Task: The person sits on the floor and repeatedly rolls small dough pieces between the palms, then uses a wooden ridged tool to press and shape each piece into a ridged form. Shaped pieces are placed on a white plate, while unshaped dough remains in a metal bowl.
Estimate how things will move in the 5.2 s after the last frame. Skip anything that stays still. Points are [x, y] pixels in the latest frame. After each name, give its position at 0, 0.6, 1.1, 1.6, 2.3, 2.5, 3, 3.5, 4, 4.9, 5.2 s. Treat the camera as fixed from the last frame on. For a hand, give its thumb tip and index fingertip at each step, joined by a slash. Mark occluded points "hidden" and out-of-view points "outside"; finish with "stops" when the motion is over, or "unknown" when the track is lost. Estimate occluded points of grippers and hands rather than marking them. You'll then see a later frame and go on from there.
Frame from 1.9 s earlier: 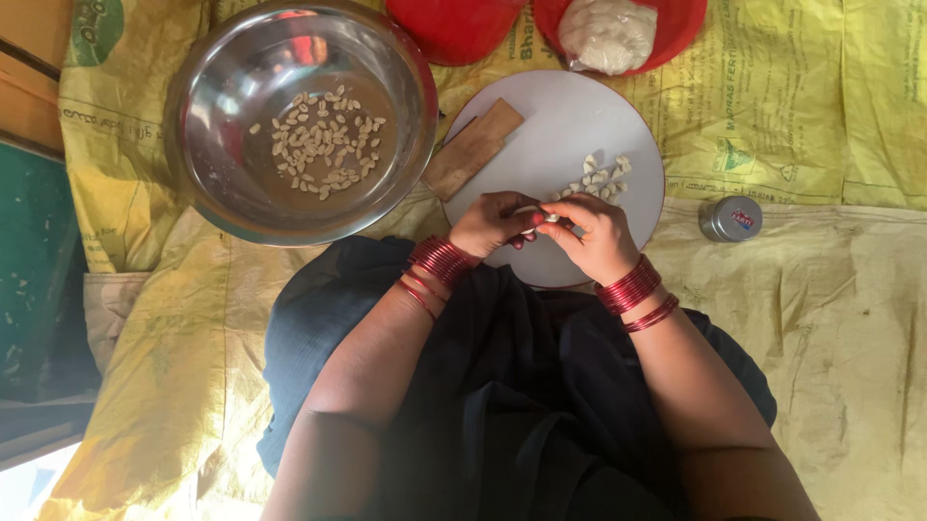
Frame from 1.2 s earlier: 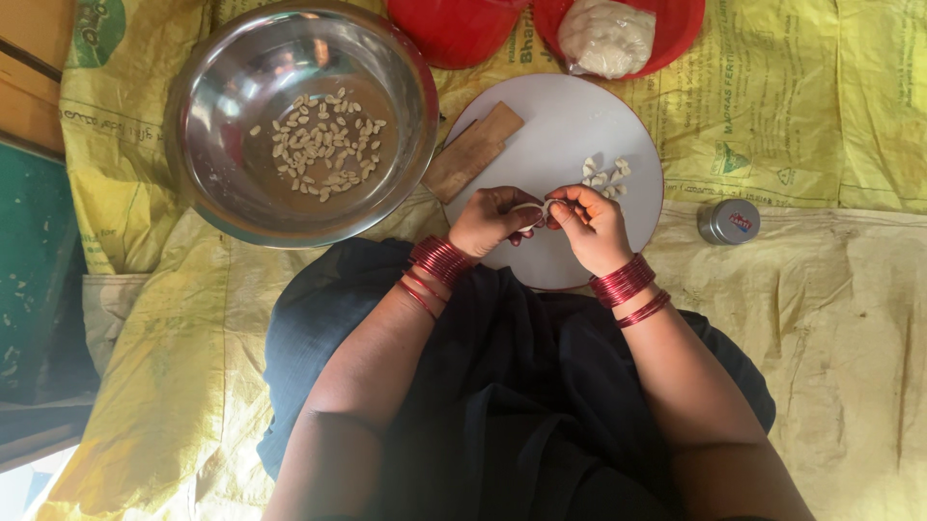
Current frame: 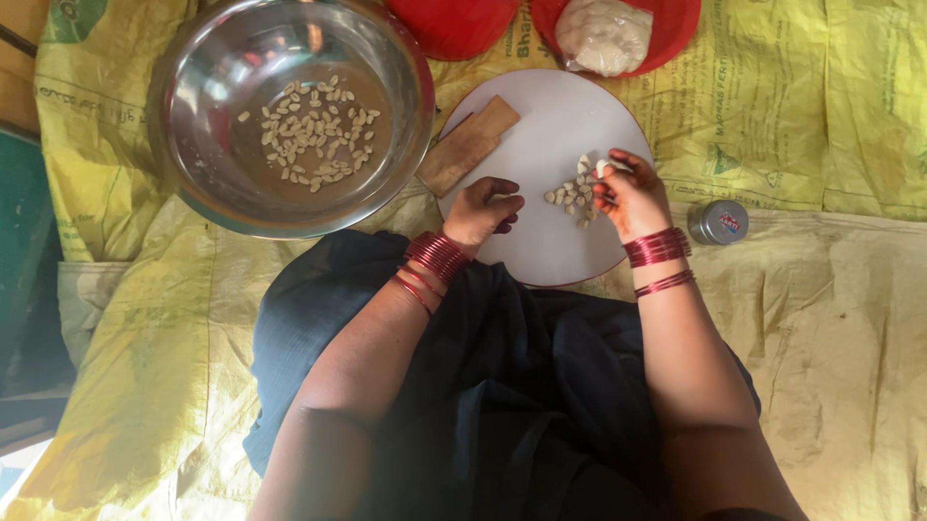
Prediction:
flattened white dough lump: [501, 198] [540, 213] [542, 212] [513, 212] [507, 213] [515, 218] [522, 223] [535, 205] [514, 193] [527, 211] [530, 217]
left hand: [519, 201]/[516, 191] [535, 213]/[536, 215] [530, 206]/[538, 209] [515, 196]/[526, 202] [513, 179]/[529, 189] [503, 169]/[536, 185] [521, 187]/[542, 197] [541, 215]/[544, 189] [529, 206]/[526, 181] [528, 209]/[532, 186] [529, 206]/[537, 203]
right hand: [609, 171]/[611, 158] [539, 219]/[538, 195] [546, 217]/[547, 208] [655, 145]/[648, 149] [628, 180]/[631, 187] [613, 172]/[612, 166] [527, 215]/[529, 203] [553, 199]/[553, 193] [619, 168]/[621, 159] [557, 205]/[552, 187] [533, 218]/[535, 200]

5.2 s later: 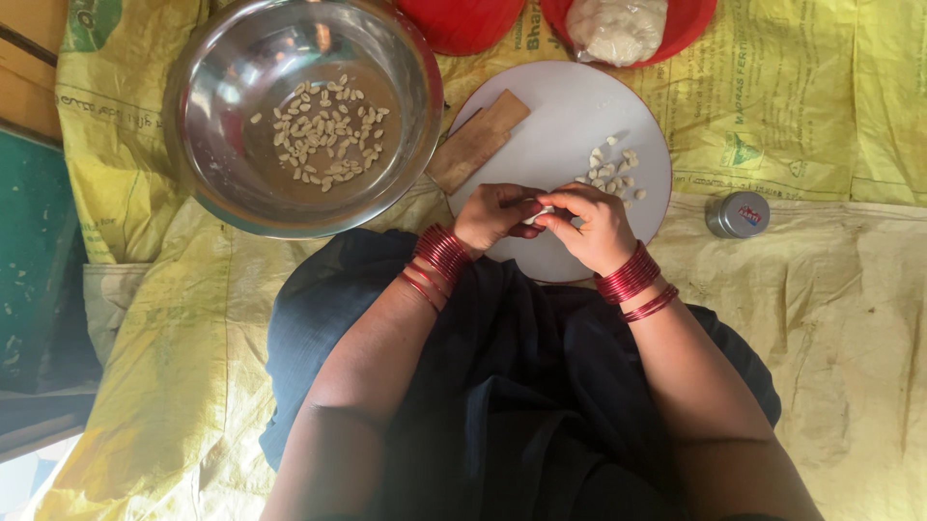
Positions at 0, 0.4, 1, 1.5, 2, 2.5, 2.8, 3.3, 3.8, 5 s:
flattened white dough lump: [539, 214] [536, 200] [544, 214] [524, 191] [538, 199] [535, 202] [553, 198] [550, 200] [505, 180] [530, 196]
left hand: [538, 204]/[546, 200] [546, 206]/[548, 196] [549, 221]/[553, 207] [529, 194]/[531, 184] [531, 198]/[537, 183] [541, 211]/[545, 198] [545, 206]/[557, 189] [527, 216]/[544, 195] [507, 185]/[506, 172] [525, 191]/[527, 183]
right hand: [541, 216]/[543, 197] [558, 202]/[559, 197] [601, 182]/[595, 170] [650, 157]/[657, 151] [573, 192]/[574, 169] [551, 208]/[552, 198] [567, 197]/[567, 191] [574, 202]/[568, 200] [609, 175]/[617, 164] [585, 177]/[590, 164]

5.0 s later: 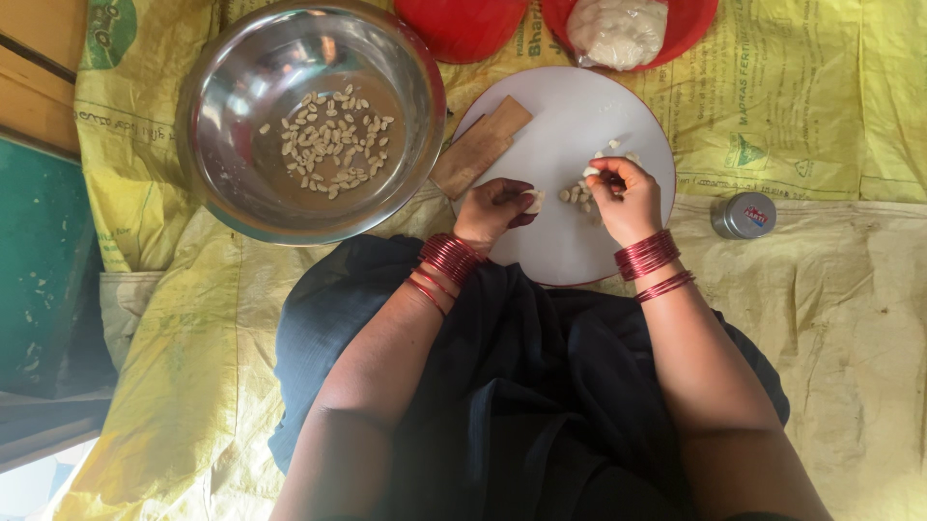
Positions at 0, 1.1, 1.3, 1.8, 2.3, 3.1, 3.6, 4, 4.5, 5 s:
flattened white dough lump: [533, 201] [573, 257] [552, 225] [535, 195] [535, 198] [559, 227] [527, 194] [533, 196] [543, 196] [551, 201]
left hand: [528, 197]/[531, 189] [563, 253]/[573, 245] [547, 221]/[555, 208] [531, 202]/[535, 186] [533, 205]/[533, 194] [552, 230]/[561, 218] [534, 202]/[536, 187] [533, 199]/[538, 187] [539, 199]/[542, 190] [543, 199]/[548, 201]
right hand: [588, 181]/[592, 168] [582, 185]/[579, 177] [611, 174]/[606, 169] [628, 157]/[628, 156] [544, 212]/[544, 194] [584, 181]/[581, 172] [685, 142]/[681, 143] [657, 148]/[667, 138] [574, 188]/[571, 169] [553, 207]/[559, 193]

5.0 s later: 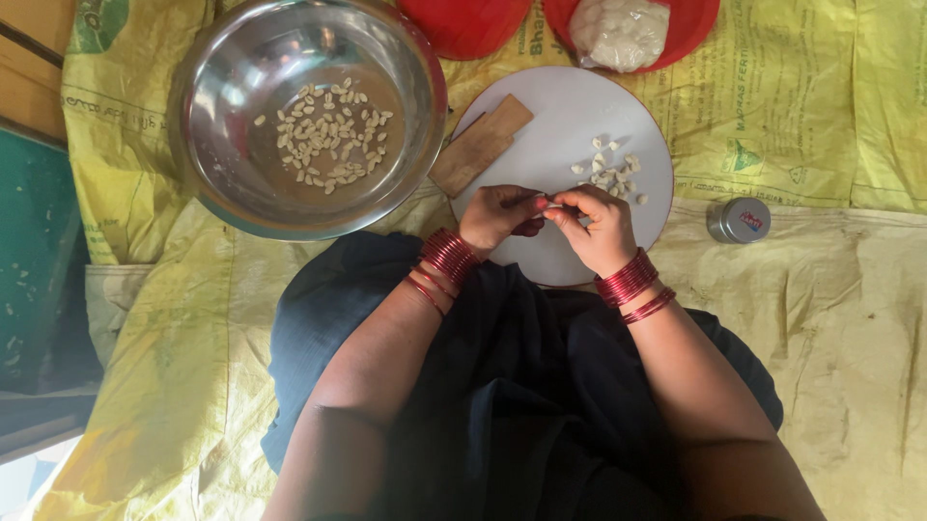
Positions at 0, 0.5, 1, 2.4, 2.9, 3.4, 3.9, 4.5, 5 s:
flattened white dough lump: [547, 204] [533, 196] [543, 211] [514, 181] [523, 191] [541, 212] [533, 208] [544, 213] [548, 208]
left hand: [539, 202]/[543, 204] [536, 201]/[537, 199] [549, 219]/[549, 214] [519, 186]/[516, 179] [527, 199]/[524, 187] [539, 210]/[537, 204] [537, 206]/[536, 204] [537, 211]/[539, 210] [538, 203]/[543, 208]
right hand: [549, 210]/[556, 197] [552, 198]/[551, 194] [573, 183]/[571, 180] [620, 163]/[622, 156] [586, 198]/[590, 186] [542, 219]/[539, 199] [536, 224]/[537, 196] [543, 218]/[547, 204] [548, 209]/[555, 203]

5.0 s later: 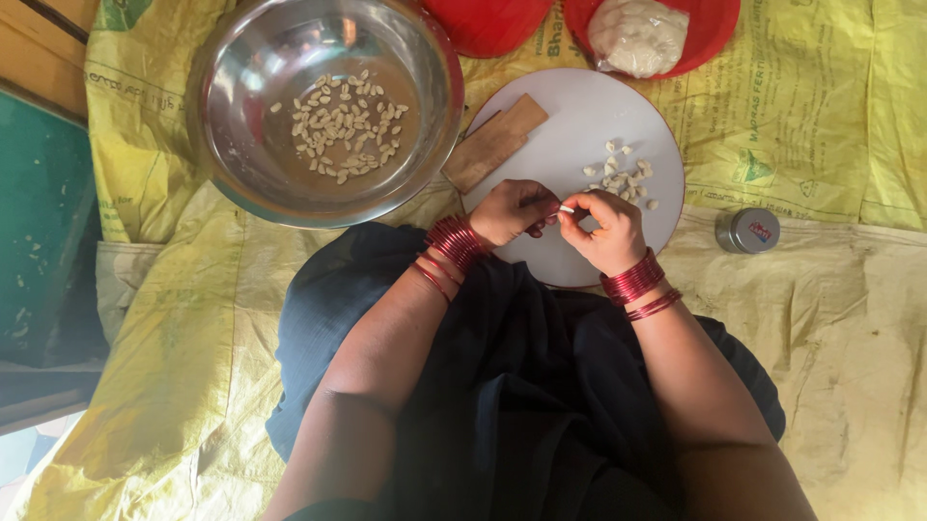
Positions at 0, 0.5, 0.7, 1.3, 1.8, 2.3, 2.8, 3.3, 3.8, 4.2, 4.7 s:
left hand: [553, 205]/[557, 210] [560, 206]/[562, 201] [561, 215]/[562, 209] [556, 220]/[551, 205] [550, 204]/[556, 192] [552, 208]/[557, 201] [557, 205]/[561, 203] [553, 210]/[552, 210] [572, 234]/[571, 224] [551, 211]/[558, 201] [548, 213]/[550, 204]
right hand: [563, 211]/[571, 205] [574, 201]/[575, 194] [578, 200]/[575, 194] [645, 176]/[650, 171] [607, 186]/[610, 169] [563, 216]/[564, 204] [571, 216]/[566, 199] [564, 218]/[566, 203] [611, 184]/[600, 173] [640, 178]/[640, 168] [601, 187]/[603, 173]

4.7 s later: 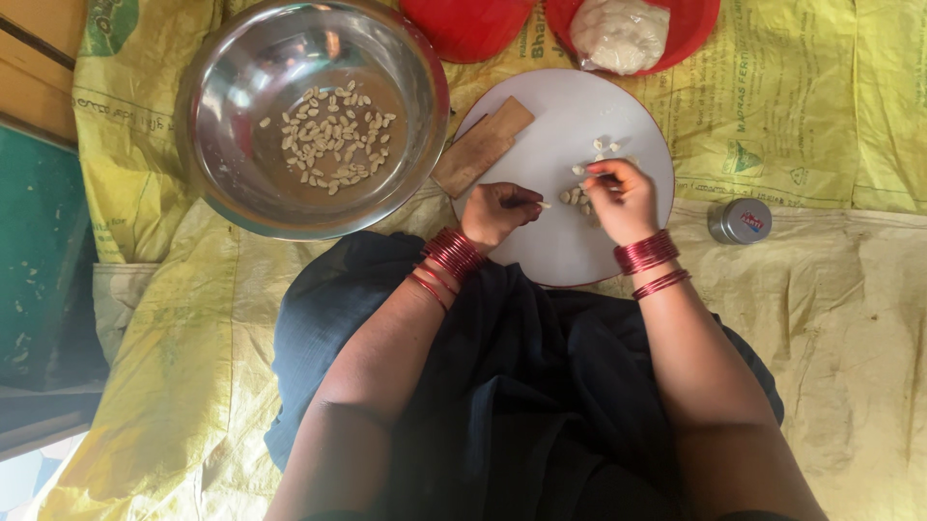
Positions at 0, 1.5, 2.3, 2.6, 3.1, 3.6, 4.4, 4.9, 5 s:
small white dough piece: hidden hidden [583, 185] [559, 198] [541, 216] hidden hidden hidden hidden
left hand: [536, 210]/[538, 200] [525, 190]/[529, 178] [520, 195]/[527, 189] [533, 202]/[537, 204] [533, 214]/[533, 221] [516, 188]/[519, 202] [509, 172]/[518, 192] [530, 200]/[530, 203] [533, 203]/[531, 205]
right hand: [587, 182]/[588, 167] [648, 158]/[645, 156] [587, 195]/[588, 181] [555, 208]/[559, 181] [536, 224]/[538, 189] [568, 194]/[574, 176] [590, 192]/[598, 176] [552, 207]/[553, 194] [545, 208]/[547, 195]

